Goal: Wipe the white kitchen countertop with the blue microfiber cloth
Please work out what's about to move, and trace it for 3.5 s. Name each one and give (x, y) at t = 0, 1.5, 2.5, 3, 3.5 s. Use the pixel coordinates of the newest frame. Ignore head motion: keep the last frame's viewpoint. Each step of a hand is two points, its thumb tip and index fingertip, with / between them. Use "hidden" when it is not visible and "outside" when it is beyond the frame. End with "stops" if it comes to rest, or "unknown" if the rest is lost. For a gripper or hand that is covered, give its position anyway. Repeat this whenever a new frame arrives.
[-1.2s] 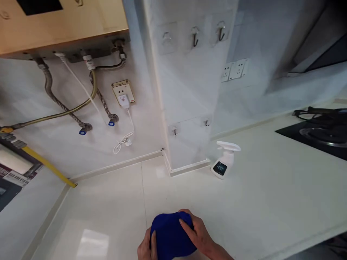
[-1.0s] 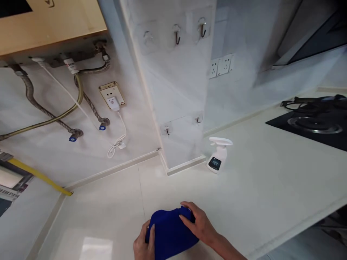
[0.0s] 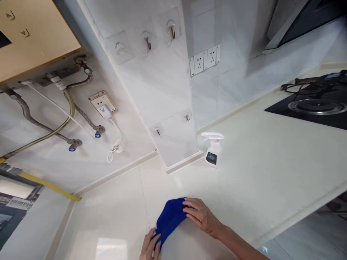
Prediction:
blue microfiber cloth: (171, 217) (177, 231) (160, 214) (176, 223) (177, 222)
left hand: (158, 243)/(160, 235) (155, 234)/(157, 231) (130, 213)/(130, 209) (149, 208)/(147, 203) (150, 211)/(148, 205)
right hand: (189, 215)/(182, 212) (194, 214)/(189, 215) (185, 185)/(180, 183) (185, 188)/(183, 180) (182, 191)/(179, 181)

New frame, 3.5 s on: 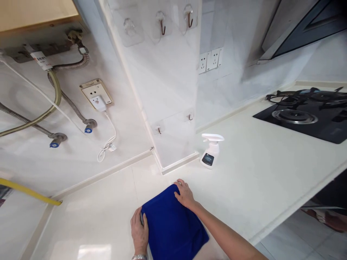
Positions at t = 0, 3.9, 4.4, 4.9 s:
blue microfiber cloth: (172, 225) hidden (184, 191) (150, 218)

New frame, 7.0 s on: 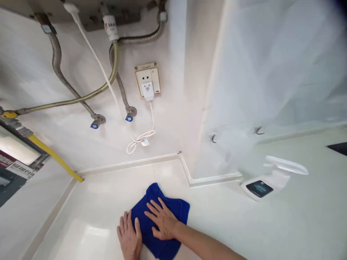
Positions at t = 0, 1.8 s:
blue microfiber cloth: (159, 222) (157, 250)
left hand: (135, 221)/(130, 212) (156, 252)/(150, 234)
right hand: (151, 232)/(144, 213) outside/(267, 249)

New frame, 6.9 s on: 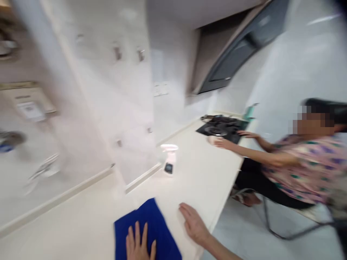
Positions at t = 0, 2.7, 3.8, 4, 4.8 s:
right hand: (182, 227)/(180, 213) (189, 221)/(179, 211) stops

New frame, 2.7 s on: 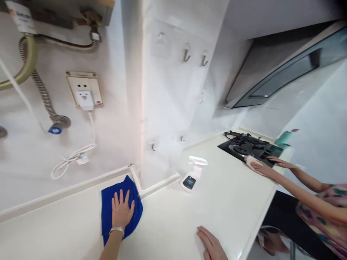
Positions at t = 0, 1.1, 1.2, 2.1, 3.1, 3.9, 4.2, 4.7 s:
blue microfiber cloth: (120, 209) hidden hidden hidden (174, 212) outside outside outside
right hand: (208, 248)/(198, 232) (209, 252)/(197, 228) (210, 252)/(197, 229) (210, 251)/(198, 230) (211, 251)/(199, 231) (211, 249)/(200, 231) (211, 251)/(203, 235) (212, 258)/(204, 236)

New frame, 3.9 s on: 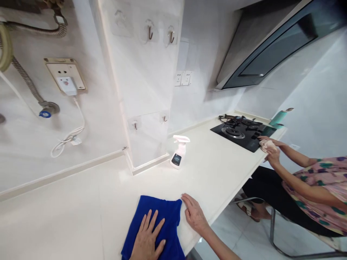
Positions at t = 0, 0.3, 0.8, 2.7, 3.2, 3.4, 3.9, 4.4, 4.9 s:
blue microfiber cloth: (155, 231) outside outside (79, 200) (117, 188) (122, 197) (154, 218) (170, 215) (187, 203)
left hand: (162, 237)/(165, 218) outside/(135, 243) outside (90, 188)/(79, 186) (125, 181)/(120, 173) (130, 191)/(125, 181) (163, 218)/(164, 202) (183, 227)/(184, 206) (199, 211)/(200, 194)

